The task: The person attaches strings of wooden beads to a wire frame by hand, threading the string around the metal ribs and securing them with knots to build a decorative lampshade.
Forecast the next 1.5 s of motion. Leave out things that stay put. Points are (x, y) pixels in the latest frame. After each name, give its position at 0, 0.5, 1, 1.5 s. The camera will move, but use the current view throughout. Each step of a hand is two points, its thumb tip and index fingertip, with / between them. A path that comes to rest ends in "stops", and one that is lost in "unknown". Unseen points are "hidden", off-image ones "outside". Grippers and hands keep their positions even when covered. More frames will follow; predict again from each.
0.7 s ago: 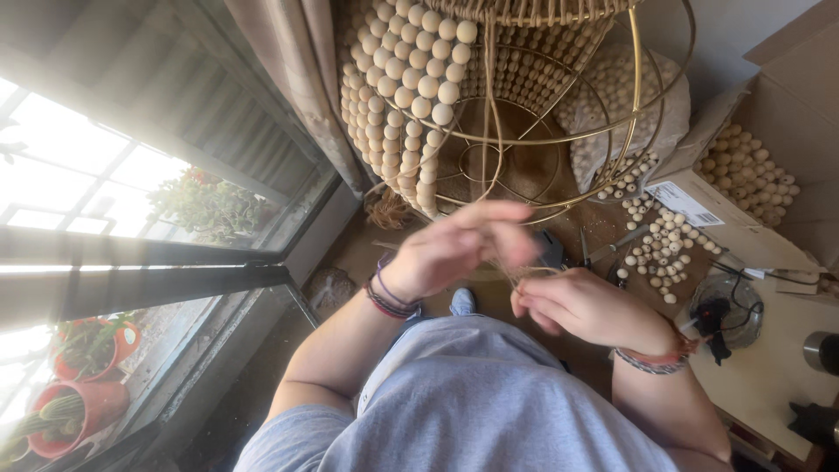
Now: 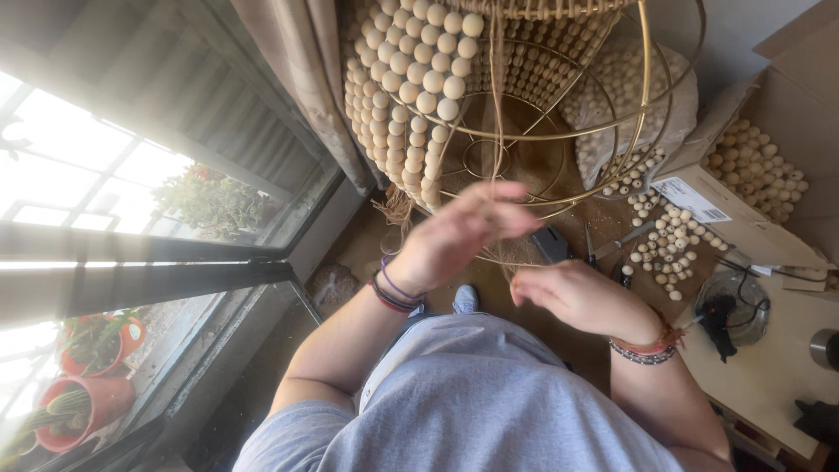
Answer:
tan jute string: (496, 181) (532, 190) (475, 185) (397, 181)
left hand: (494, 238)/(531, 234) (480, 249)/(494, 278) (403, 189)/(415, 204) (403, 136)/(426, 114)
right hand: (525, 279)/(512, 286) (509, 252)/(482, 246) (466, 231)/(454, 220) (437, 187)/(454, 133)

